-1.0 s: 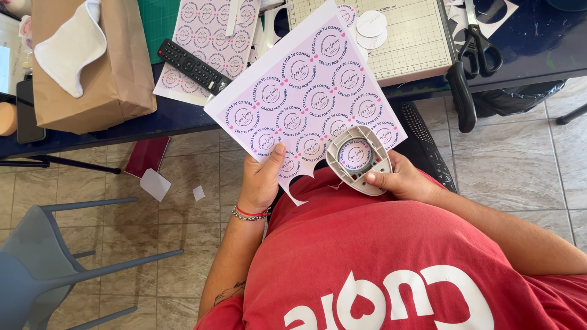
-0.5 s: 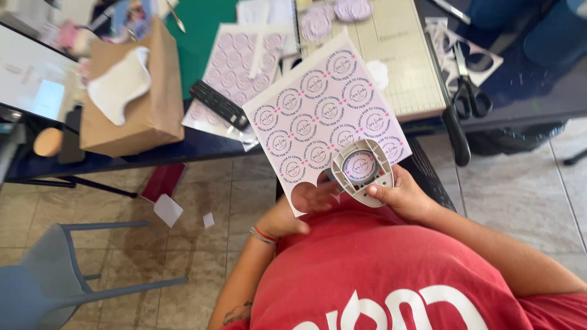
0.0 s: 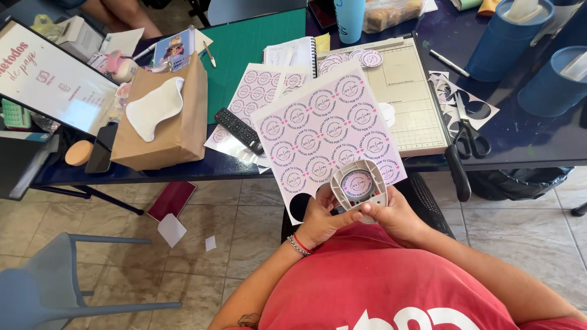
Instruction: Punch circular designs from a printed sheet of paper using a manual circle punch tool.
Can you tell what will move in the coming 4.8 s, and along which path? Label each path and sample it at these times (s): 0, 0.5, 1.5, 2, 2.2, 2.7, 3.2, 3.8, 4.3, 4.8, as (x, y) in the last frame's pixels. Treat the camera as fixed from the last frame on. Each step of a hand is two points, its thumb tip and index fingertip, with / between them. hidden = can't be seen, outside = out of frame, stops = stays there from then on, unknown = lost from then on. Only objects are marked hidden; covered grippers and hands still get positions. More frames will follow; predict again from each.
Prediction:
pink printed sticker sheet with cut-out holes: (323, 136) (328, 118) (334, 41) (329, 66) (341, 74) (248, 53) (261, 115) (282, 167) (298, 164) (302, 169)
pink and grey circle punch: (359, 188) (361, 178) (404, 51) (395, 52) (397, 56) (400, 57) (402, 135) (406, 204) (450, 174) (415, 191)
left hand: (361, 217)/(349, 183) (364, 207)/(350, 176) (295, 57)/(290, 42) (292, 66)/(289, 65) (286, 66)/(285, 63) (214, 92)/(198, 77) (210, 144)/(205, 130) (225, 167)/(220, 161) (243, 170)/(239, 160) (248, 172)/(245, 162)
right hand: (349, 202)/(356, 187) (349, 196)/(354, 185) (401, 72)/(426, 36) (395, 70)/(417, 24) (399, 67)/(418, 21) (426, 61)/(416, 32) (421, 136)/(397, 121) (411, 225)/(377, 205) (459, 198)/(423, 162) (445, 210)/(390, 188)

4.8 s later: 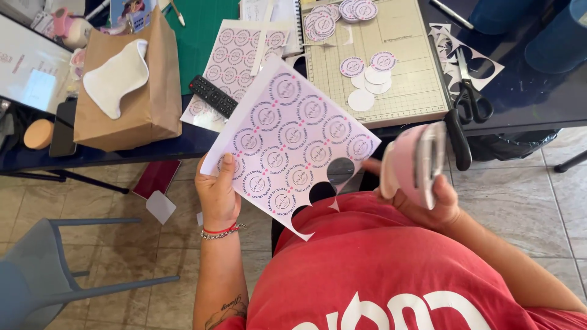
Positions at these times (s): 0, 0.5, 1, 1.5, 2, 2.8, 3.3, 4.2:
pink printed sticker sheet with cut-out holes: (290, 145) (283, 144) (273, 145) (286, 157) (294, 160) stops
pink and grey circle punch: (415, 165) (406, 170) (366, 190) stops
left hand: (230, 151)/(226, 141) (221, 151)/(216, 142) (213, 146)/(208, 139) (233, 153)/(230, 144) (243, 153)/(241, 145) stops
right hand: (447, 185)/(387, 162) (424, 184)/(387, 172) (368, 209)/(365, 181) (366, 209)/(361, 181) (366, 207)/(362, 183) stops

